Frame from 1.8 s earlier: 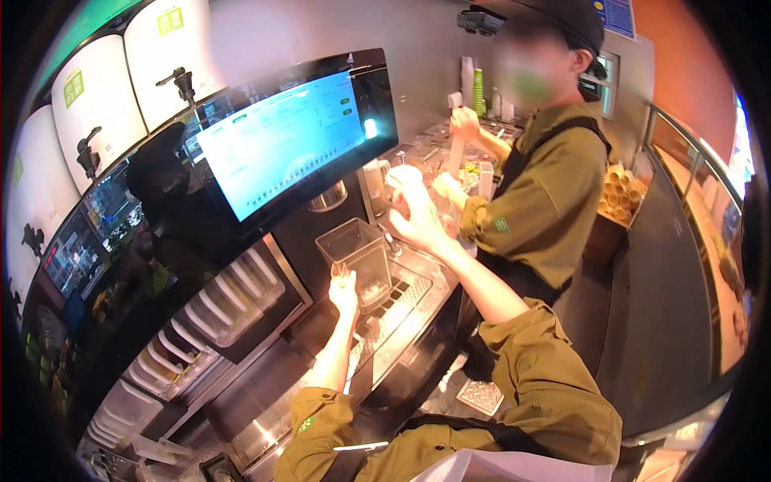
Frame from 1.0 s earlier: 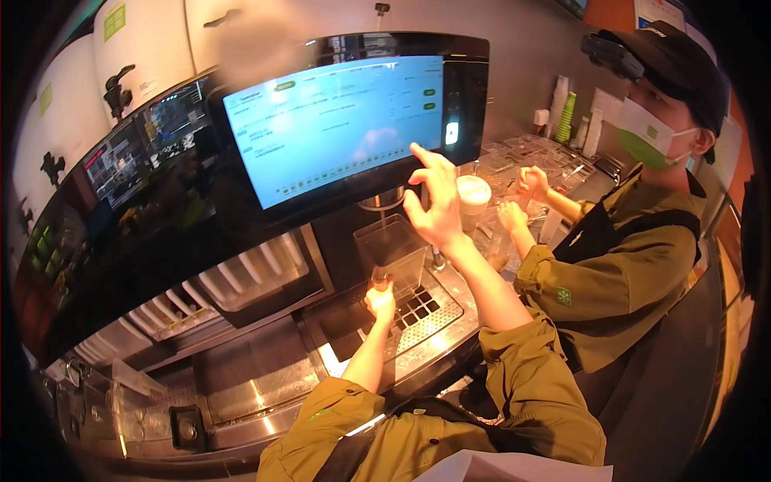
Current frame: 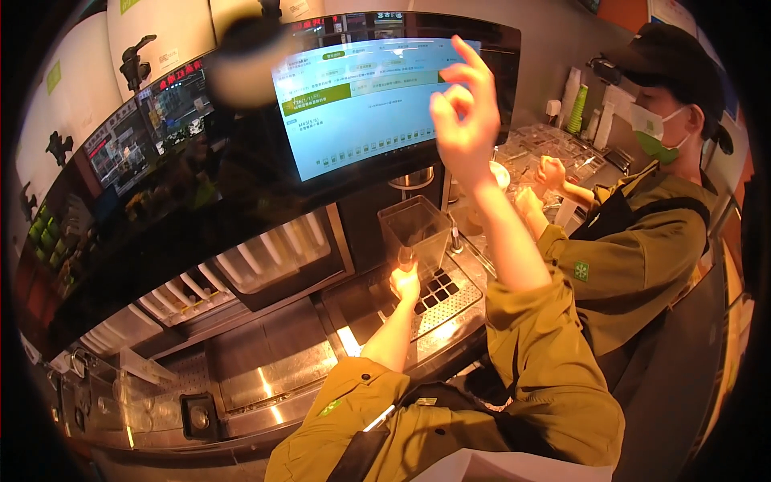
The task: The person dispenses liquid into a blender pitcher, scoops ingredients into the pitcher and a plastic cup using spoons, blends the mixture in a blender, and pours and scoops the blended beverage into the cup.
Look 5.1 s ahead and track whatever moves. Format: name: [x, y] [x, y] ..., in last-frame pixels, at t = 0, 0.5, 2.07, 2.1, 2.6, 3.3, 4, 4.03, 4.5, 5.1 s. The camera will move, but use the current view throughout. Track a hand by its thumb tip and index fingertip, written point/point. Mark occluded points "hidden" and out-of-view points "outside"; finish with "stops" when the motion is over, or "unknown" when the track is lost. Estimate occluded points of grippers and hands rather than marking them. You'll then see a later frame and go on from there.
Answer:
clear blender pitcher: [416, 235] [418, 235] [407, 242] [409, 241] [429, 238] [431, 263] [603, 418] [612, 413] [668, 317] [646, 216]
left hand: [417, 259]/[407, 268] [420, 258]/[411, 266] [394, 238]/[394, 237] [395, 238]/[395, 237] [420, 239]/[426, 256] [405, 251]/[403, 259] [590, 414]/[588, 402] [599, 409]/[597, 398] [658, 319]/[653, 313] [646, 219]/[637, 216]
right hand: [439, 98]/[447, 78] [514, 441]/[514, 440] outside outside outside outside [566, 462]/[563, 462] [574, 455]/[571, 455] [590, 456]/[589, 458] [646, 282]/[644, 287]

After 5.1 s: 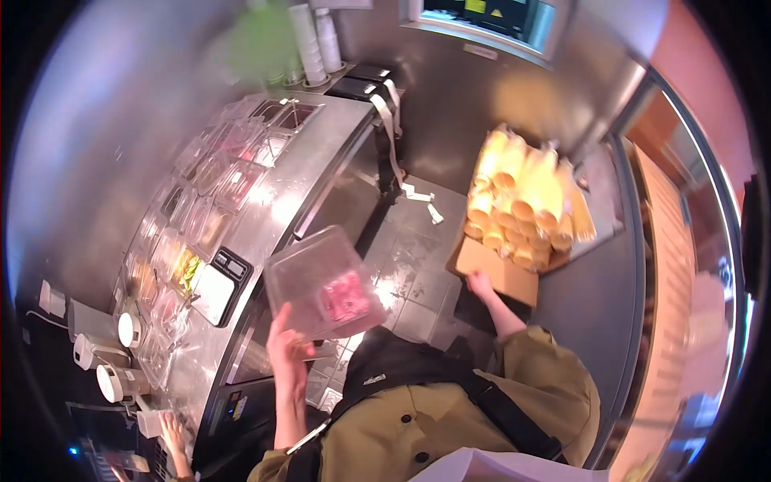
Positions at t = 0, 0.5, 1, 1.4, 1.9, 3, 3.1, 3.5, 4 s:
clear blender pitcher: [325, 284] [247, 199] [249, 183] [249, 165] stops
long-handled metal spoon: hidden hidden [275, 164] [268, 149] [280, 166] [278, 146] [275, 152] [275, 164] [275, 152]
left hand: [292, 331]/[288, 308] [236, 226]/[228, 229] [249, 183]/[243, 208] [238, 164]/[238, 186] [235, 168]/[230, 183] [235, 159]/[227, 176] stops
right hand: [470, 273]/[469, 281] [287, 157]/[289, 161] [270, 149]/[270, 149] [278, 142]/[276, 143] [289, 153]/[290, 154] [292, 142]/[293, 142] [288, 150]/[288, 151] [290, 152]/[287, 155] [291, 134]/[287, 139]

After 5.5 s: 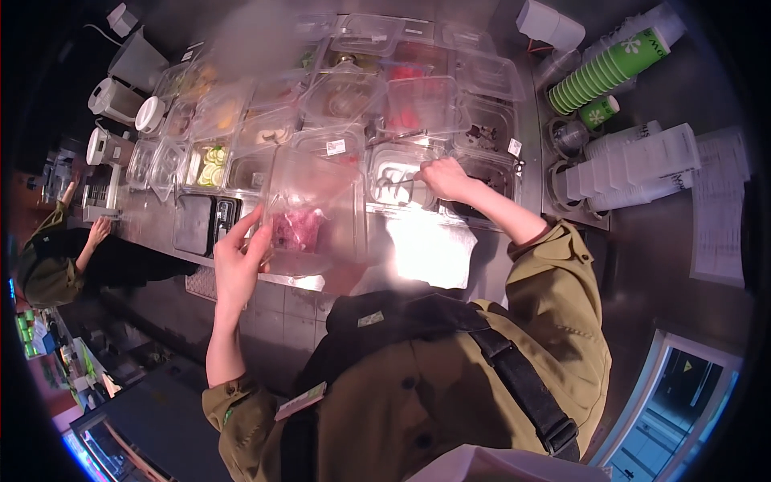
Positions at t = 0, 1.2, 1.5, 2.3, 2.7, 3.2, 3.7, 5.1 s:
clear blender pitcher: [313, 211] [315, 212] [321, 215] [333, 225] [254, 302] [173, 366] [125, 361] [54, 294]
long-handled metal spoon: [399, 182] [399, 196] [407, 193] [419, 197] [408, 195] hidden hidden hidden
left hand: [266, 227]/[263, 209] [270, 231]/[265, 212] [277, 209]/[270, 200] [285, 234]/[278, 215] [203, 343]/[214, 321] [185, 408]/[172, 389] [133, 388]/[130, 381] [56, 309]/[55, 303]
right hand: [427, 184]/[424, 181] [428, 202]/[420, 199] [445, 208]/[434, 203] [468, 222]/[455, 214] [432, 168]/[435, 152] [183, 311]/[177, 305] [132, 296]/[134, 292] [119, 272]/[122, 269]

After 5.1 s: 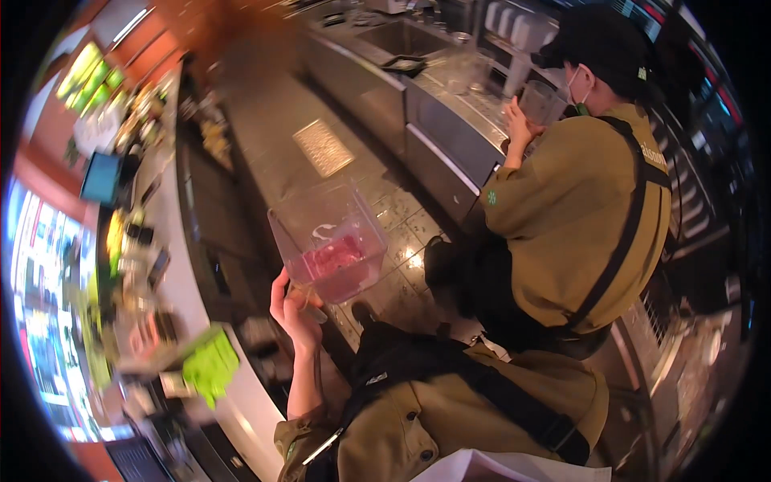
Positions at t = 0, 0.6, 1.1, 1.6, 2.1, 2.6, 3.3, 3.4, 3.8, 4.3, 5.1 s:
clear blender pitcher: [328, 243] [449, 77] [486, 73] [488, 78] hidden hidden hidden hidden hidden hidden hidden
left hand: [296, 294]/[292, 264] [431, 86]/[430, 76] [479, 78]/[476, 70] [452, 158]/[451, 162] [492, 408]/[496, 407] outside [673, 457]/[674, 453] unknown
right hand: [464, 320]/[468, 319] [419, 329]/[422, 332] [359, 341]/[361, 345] [361, 354]/[358, 355] [467, 432]/[466, 431] [444, 478]/[443, 479] outside outside unknown

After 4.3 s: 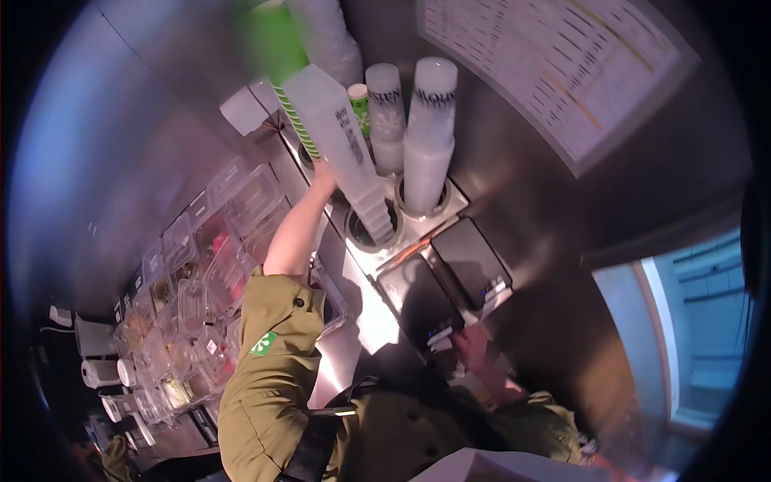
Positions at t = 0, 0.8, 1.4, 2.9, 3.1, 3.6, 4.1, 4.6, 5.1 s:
clear plastic cup: hidden hidden [309, 246] [295, 358] [314, 365] [279, 352] [264, 310] [284, 280] [274, 273]
printed order sticker: [443, 366] [450, 347] [338, 328] hidden hidden hidden hidden hidden hidden
dark slotted topping spoon: hidden hidden hidden [314, 242] [314, 242] [310, 241] [309, 255] [320, 240] [296, 230]
metal spoon with ring-tipped handle: hidden hidden hidden [322, 278] [333, 287] [347, 301] stops
left hand: [341, 154]/[338, 140] [373, 134]/[367, 125] [284, 275]/[301, 270] [302, 380]/[267, 348] [328, 389]/[296, 350] [296, 374]/[252, 339] [278, 325]/[244, 302] [292, 288]/[267, 268] [288, 287]/[253, 266]
right hand: [455, 337]/[454, 333] [462, 346]/[461, 341] [391, 282]/[406, 252] [357, 283]/[360, 279] [362, 299]/[366, 297] [328, 245]/[330, 241] [323, 250]/[325, 250] [343, 235]/[339, 235] [331, 228]/[316, 224]

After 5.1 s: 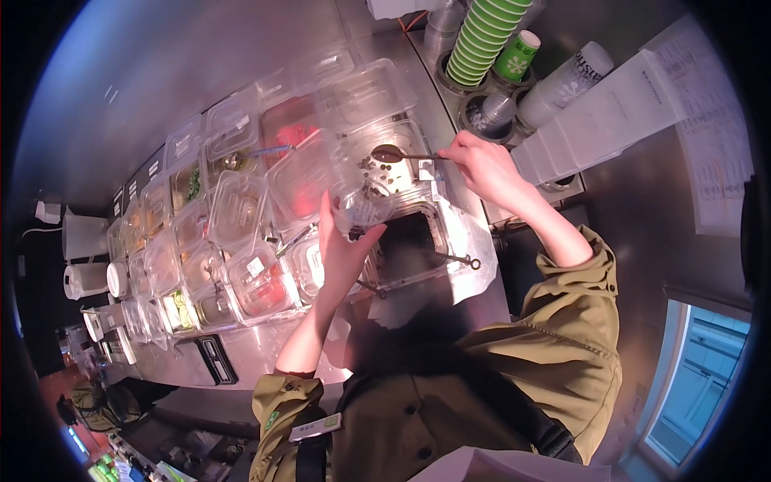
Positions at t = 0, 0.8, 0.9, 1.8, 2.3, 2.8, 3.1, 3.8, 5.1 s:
clear plastic cup: [363, 207] [361, 229] [366, 218] [440, 319] [452, 319] stops
dark slotted topping spoon: [407, 155] [392, 179] [400, 175] [393, 173] [404, 174] [404, 174] [404, 174] hidden hidden
metal spoon with ring-tipped handle: [448, 258] [448, 258] [448, 258] [448, 258] [438, 256] [431, 245] [441, 247] [455, 247] [464, 270]
clear tub of dark berry topping: [410, 241] [410, 241] [410, 241] [410, 241] [410, 241] [403, 232] [407, 231] [409, 220] [442, 213]
left hand: [378, 229]/[327, 193] [376, 254]/[331, 211] [380, 243]/[337, 202] [438, 346]/[423, 286] [379, 304]/[368, 278] [364, 215]/[352, 193] [369, 219]/[370, 200] [357, 225]/[350, 203] [384, 256]/[370, 239]
right hand: [459, 166]/[438, 156] [423, 173]/[416, 172] [433, 171]/[426, 168] [417, 162]/[414, 155] [457, 257]/[459, 245] [443, 254]/[443, 246] [460, 263]/[460, 257] [498, 233]/[487, 233] [476, 279]/[486, 280]

